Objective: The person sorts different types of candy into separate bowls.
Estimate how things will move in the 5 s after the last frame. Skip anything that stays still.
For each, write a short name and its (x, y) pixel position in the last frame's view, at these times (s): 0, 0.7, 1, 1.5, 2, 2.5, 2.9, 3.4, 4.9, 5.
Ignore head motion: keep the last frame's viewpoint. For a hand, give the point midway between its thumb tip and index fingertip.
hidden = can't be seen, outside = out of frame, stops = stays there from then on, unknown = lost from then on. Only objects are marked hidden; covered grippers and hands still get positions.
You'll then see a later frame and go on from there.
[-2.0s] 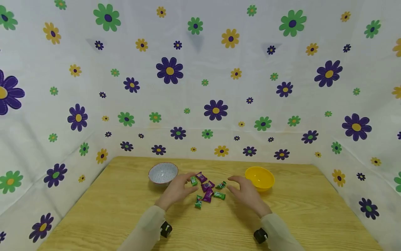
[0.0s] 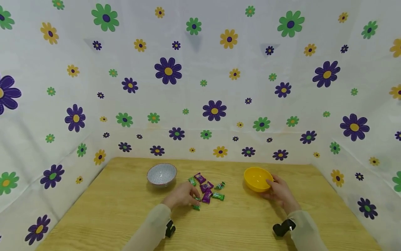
green wrapped candy: (197, 205) (198, 205) (197, 203) (202, 196) (211, 188) (230, 182) (245, 182) (251, 186) stops
left hand: (194, 197) (195, 197) (194, 194) (197, 186) (206, 179) (222, 173) (234, 171) (238, 171) (188, 173) (187, 174)

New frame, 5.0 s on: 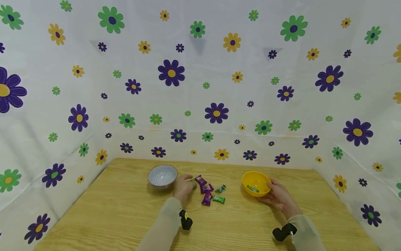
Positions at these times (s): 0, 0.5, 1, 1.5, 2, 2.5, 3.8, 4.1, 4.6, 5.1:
green wrapped candy: (194, 183) (195, 185) (196, 185) (196, 185) (201, 179) (217, 178) (250, 182) (252, 184) (255, 186) (255, 186)
left hand: (188, 176) (189, 180) (189, 180) (190, 181) (194, 175) (210, 175) (240, 179) (241, 181) (239, 181) (223, 177)

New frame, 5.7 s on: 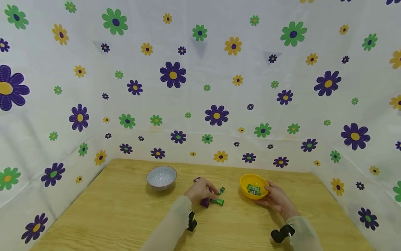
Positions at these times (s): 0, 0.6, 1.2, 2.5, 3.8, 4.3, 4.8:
green wrapped candy: (218, 202) (219, 201) (219, 199) (237, 186) (253, 188) stops
left hand: (211, 191) (210, 195) (210, 193) (227, 182) (241, 185) (232, 181) (219, 180)

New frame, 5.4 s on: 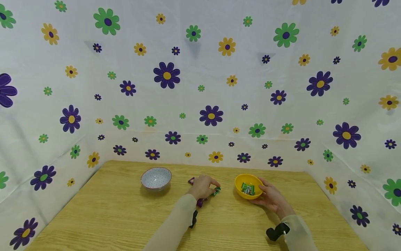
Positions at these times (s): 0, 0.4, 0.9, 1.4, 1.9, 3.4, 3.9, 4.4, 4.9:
green wrapped candy: (216, 191) (214, 190) (211, 190) (211, 191) (215, 192) (245, 189) stops
left hand: (211, 184) (210, 186) (208, 186) (207, 185) (209, 185) (234, 181) (230, 182) (223, 180) (210, 177)

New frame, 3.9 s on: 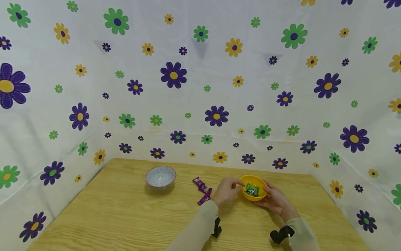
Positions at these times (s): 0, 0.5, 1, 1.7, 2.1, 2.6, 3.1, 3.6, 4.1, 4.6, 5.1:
left hand: (234, 182) (227, 180) (214, 177) (203, 173) (192, 169) (179, 168) (163, 165) (151, 164) (143, 168) (145, 171) (147, 171)
right hand: (252, 179) (253, 179) (253, 180) (253, 179) (252, 179) (252, 179) (253, 179) (253, 179) (255, 180) (258, 174) (241, 174)

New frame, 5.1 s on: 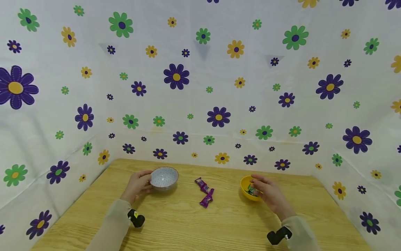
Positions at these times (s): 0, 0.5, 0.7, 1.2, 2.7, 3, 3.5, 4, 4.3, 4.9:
purple wrapped candy: (206, 201) (206, 201) (206, 201) (206, 201) (208, 202) (207, 201) (204, 192) (192, 184) (184, 184) (174, 178)
right hand: (243, 175) (224, 180) (219, 182) (207, 188) (200, 193) (200, 191) (198, 184) (188, 177) (181, 176) (172, 170)

